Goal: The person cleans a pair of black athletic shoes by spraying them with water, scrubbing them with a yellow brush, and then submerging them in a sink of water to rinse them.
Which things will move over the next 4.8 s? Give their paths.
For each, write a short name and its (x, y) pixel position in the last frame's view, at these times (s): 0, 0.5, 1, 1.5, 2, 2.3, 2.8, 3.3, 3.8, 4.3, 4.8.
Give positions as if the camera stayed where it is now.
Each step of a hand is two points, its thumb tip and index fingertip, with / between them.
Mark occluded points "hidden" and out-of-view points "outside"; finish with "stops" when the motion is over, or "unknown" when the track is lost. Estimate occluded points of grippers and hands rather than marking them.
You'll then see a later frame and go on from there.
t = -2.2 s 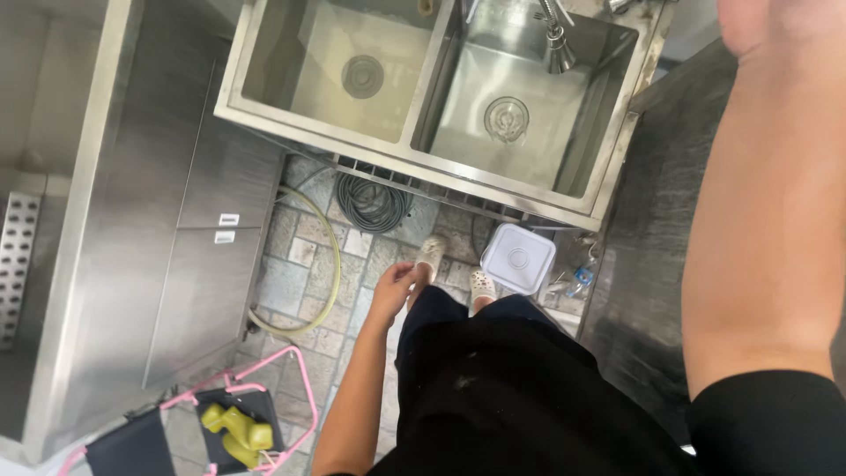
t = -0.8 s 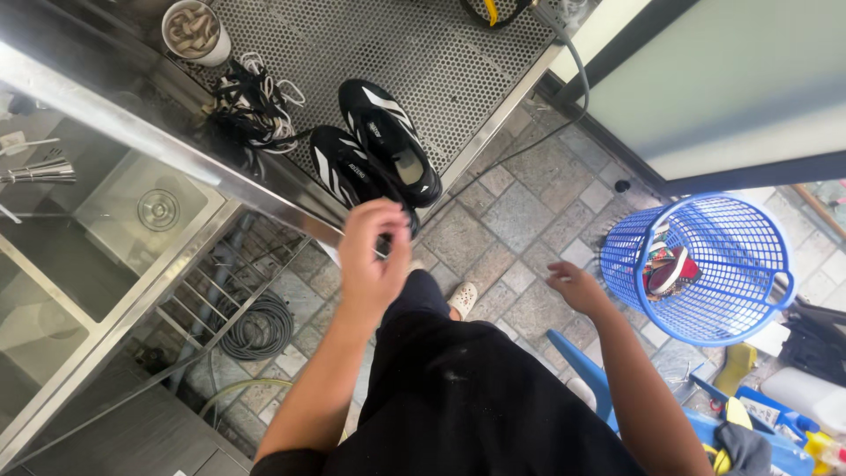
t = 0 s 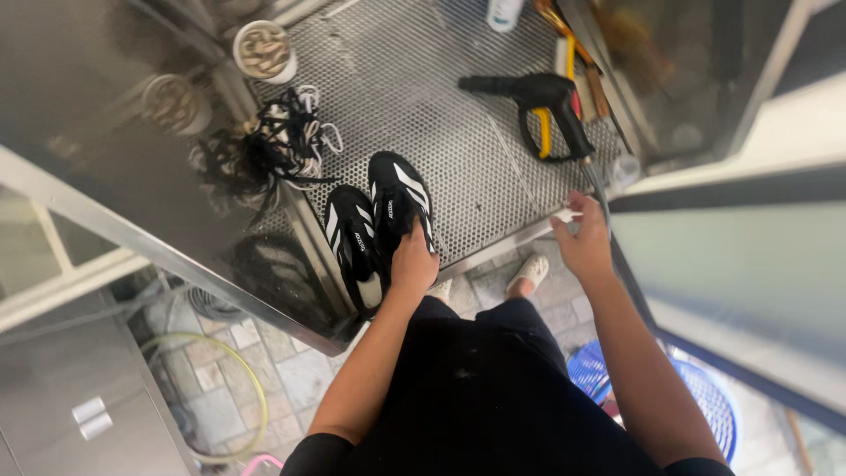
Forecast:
black shoe with white stripes: (400, 205) (404, 156) (389, 142) (399, 135) (402, 136) (402, 135) (420, 142) (422, 144) (421, 144) (422, 143) (417, 156)
black spray gun with yellow trigger: (542, 103) (519, 104) (623, 159) (633, 183) (626, 171) (632, 164) (606, 166) (635, 176) (629, 175) (630, 176) (582, 163)
left hand: (435, 245)/(413, 205) (438, 184)/(413, 156) (418, 136)/(386, 120) (414, 135)/(398, 109) (418, 137)/(404, 111) (420, 138)/(406, 111) (427, 143)/(416, 122) (441, 149)/(424, 122) (439, 148)/(426, 121) (440, 148)/(425, 123) (431, 171)/(420, 146)
right hand: (554, 218)/(573, 194) (559, 142)/(562, 116) (664, 165)/(637, 177) (667, 188)/(644, 202) (662, 174)/(639, 193) (660, 173)/(633, 184) (620, 183)/(608, 184) (653, 193)/(646, 199) (648, 192)/(644, 203) (643, 196)/(643, 203) (594, 175)/(587, 168)

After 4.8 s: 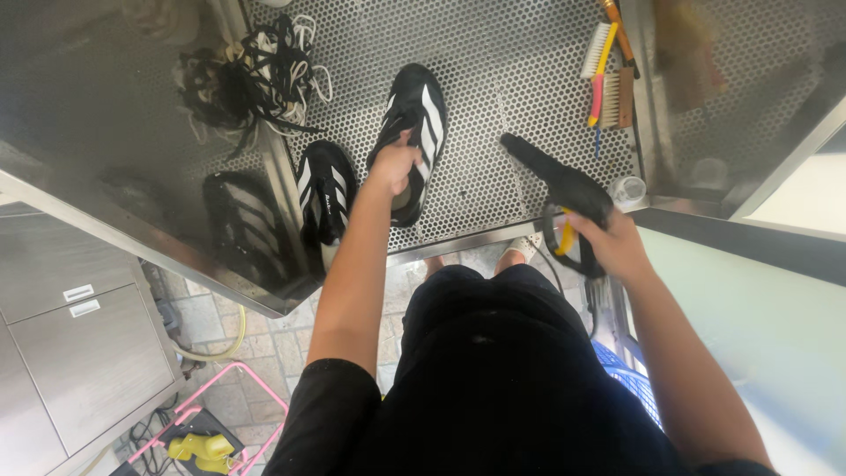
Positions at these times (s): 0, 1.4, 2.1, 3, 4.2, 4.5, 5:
black spray gun with yellow trigger: (571, 196) (528, 102) stops
yellow scrub brush with pink handle: (599, 66) (465, 118) (417, 130) (410, 112) (423, 150) (429, 99) (436, 122)
left hand: (420, 161)/(416, 128) (403, 124)/(409, 135) (408, 127)/(413, 133) (410, 128)/(411, 139) (402, 123)/(410, 129) (397, 120)/(418, 127) (359, 118)/(412, 122)
right hand: (574, 218)/(572, 206) (476, 139)/(483, 115) (424, 144)/(422, 120) (418, 129)/(412, 103) (422, 165)/(424, 144) (424, 127)/(431, 110) (430, 151)/(438, 141)

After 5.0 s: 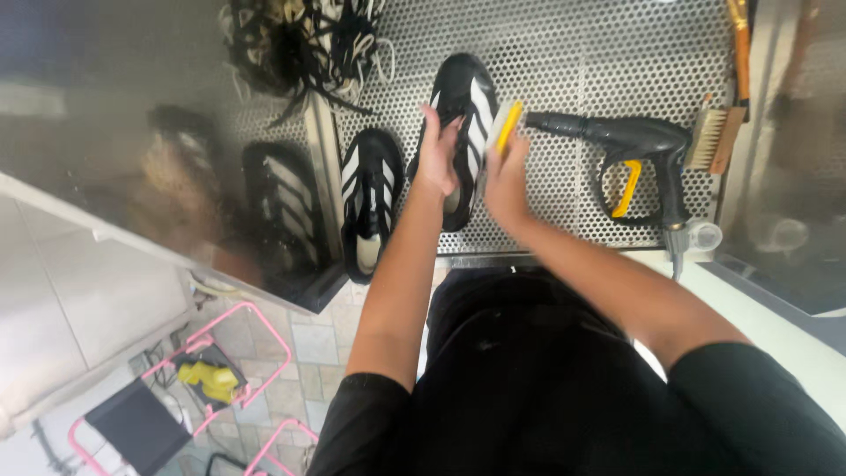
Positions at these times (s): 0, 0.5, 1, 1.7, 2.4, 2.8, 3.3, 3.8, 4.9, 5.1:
black shoe with white stripes: (459, 138) (455, 136) (450, 136) (457, 112) (454, 115) (476, 72) (462, 26) (466, 31) (454, 60) (462, 59)
black spray gun with yellow trigger: (633, 145) (633, 145) (633, 145) (635, 136) (626, 169) (691, 216) (749, 269) (722, 269) (699, 248) (716, 247)
yellow scrub brush with pink handle: (504, 132) (486, 150) (583, 54) (688, 20) stops
left hand: (419, 113)/(473, 119) (413, 112)/(473, 111) (465, 136)/(461, 131) (445, 135)/(442, 108) (440, 104)/(436, 106) (473, 96)/(456, 54) (469, 18)/(473, 4) (477, 14)/(478, 6) (475, 61)/(470, 22) (471, 71)/(473, 28)
right hand: (490, 163)/(500, 151) (478, 173)/(489, 155) (601, 76)/(596, 53) (648, 166)/(680, 149) (625, 199)/(624, 192) (685, 251)/(662, 259) (730, 317)/(705, 318) (709, 312)/(685, 312) (716, 288)/(667, 284) (741, 289)/(681, 287)

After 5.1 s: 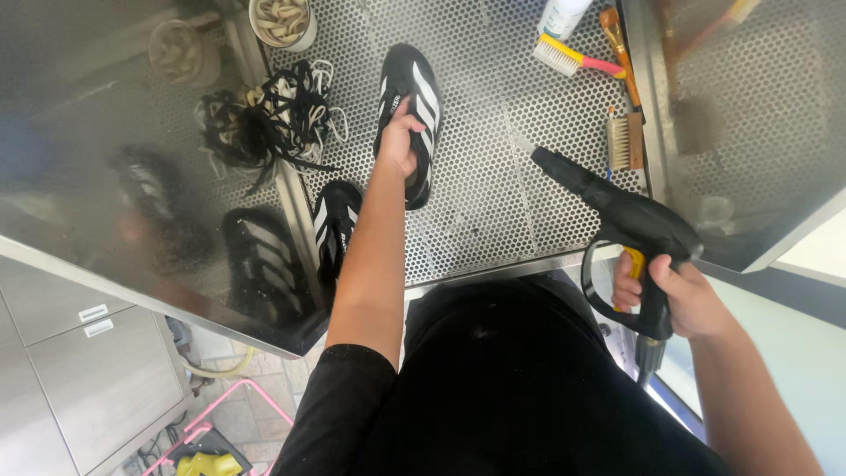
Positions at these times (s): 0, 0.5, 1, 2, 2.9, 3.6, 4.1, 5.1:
black shoe with white stripes: (410, 122) (411, 124) (405, 124) (402, 73) (392, 100) (450, 187) (402, 111) (405, 126)
black spray gun with yellow trigger: (637, 229) (641, 216) (631, 240) (615, 242) (625, 252) (605, 248) (620, 221) (603, 251)
left hand: (419, 129)/(415, 97) (418, 132)/(420, 96) (375, 100)/(411, 99) (428, 132)/(421, 112) (414, 111)/(409, 95) (448, 233)/(434, 213) (388, 136)/(380, 147) (371, 139)/(393, 138)
right hand: (667, 260)/(626, 272) (664, 253)/(625, 264) (652, 276)/(620, 291) (616, 277)/(610, 281) (619, 295)/(612, 288) (593, 283)/(593, 280) (614, 263)/(614, 269) (596, 292)/(595, 284)

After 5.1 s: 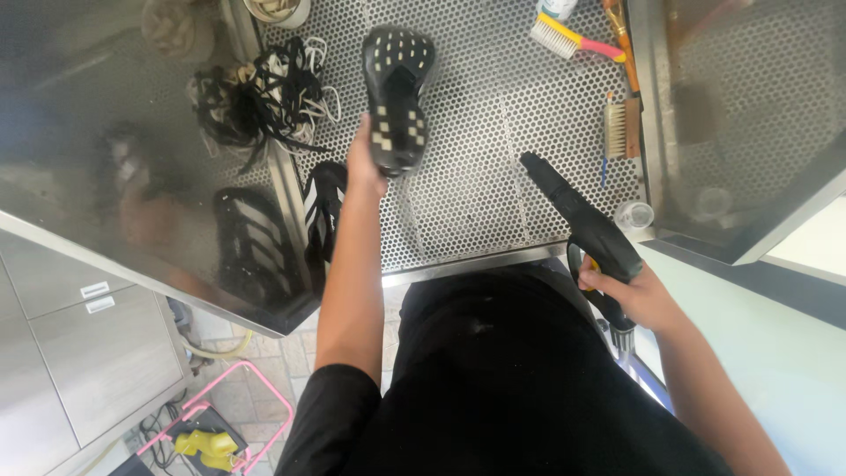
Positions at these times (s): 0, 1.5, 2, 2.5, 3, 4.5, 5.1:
black shoe with white stripes: (398, 99) (421, 58) (416, 126) (411, 103) (412, 97) (398, 107) (399, 112)
black spray gun with yellow trigger: (595, 234) (590, 241) (594, 236) (600, 220) (605, 219) (603, 224) (622, 215)
left hand: (361, 111)/(385, 111) (408, 82)/(405, 51) (442, 122)/(446, 125) (447, 108)/(450, 103) (445, 117)/(443, 115) (416, 93)/(410, 106) (424, 139)/(422, 128)
right hand: (585, 275)/(585, 268) (581, 283)/(582, 279) (582, 277)/(582, 275) (588, 265)/(590, 264) (591, 260)/(595, 263) (605, 256)/(604, 267) (622, 252)/(625, 266)

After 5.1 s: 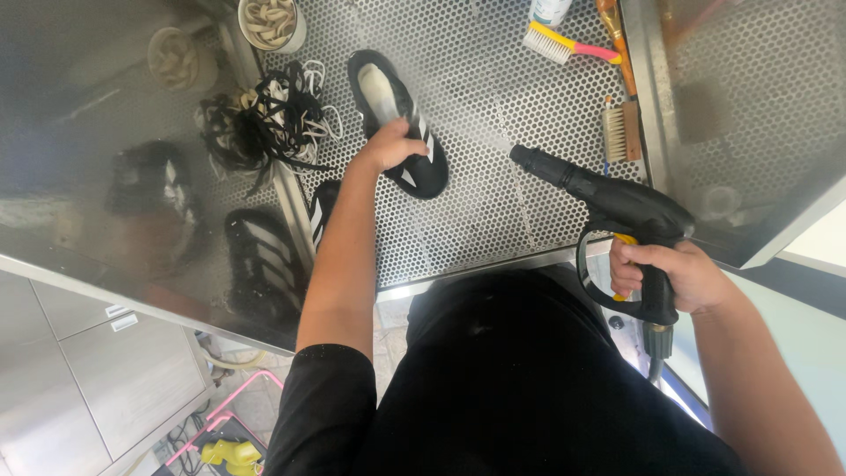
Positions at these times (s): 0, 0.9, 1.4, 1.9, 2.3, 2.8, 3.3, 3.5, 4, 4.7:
black shoe with white stripes: (398, 124) (406, 135) (408, 140) (408, 140) (409, 148) (412, 151) (402, 158) stops
black spray gun with yellow trigger: (625, 212) (603, 213) (596, 210) (605, 198) (598, 209) (512, 189) (501, 165) (501, 160) (502, 160) (512, 156)
left hand: (424, 149)/(422, 138) (411, 144)/(406, 97) (413, 148)/(411, 108) (415, 150)/(417, 107) (412, 177)/(443, 144) (403, 143)/(386, 133) (403, 153)/(399, 150) (409, 176)/(409, 155) (416, 159)/(420, 148) (414, 161)/(417, 140)
right hand: (627, 249)/(632, 263) (605, 253)/(603, 258) (596, 249)/(594, 253) (607, 234)/(615, 253) (590, 249)/(584, 249) (506, 217)/(518, 228) (502, 190)/(511, 199) (504, 188)/(514, 198) (505, 189)/(511, 195) (515, 177)/(516, 190)

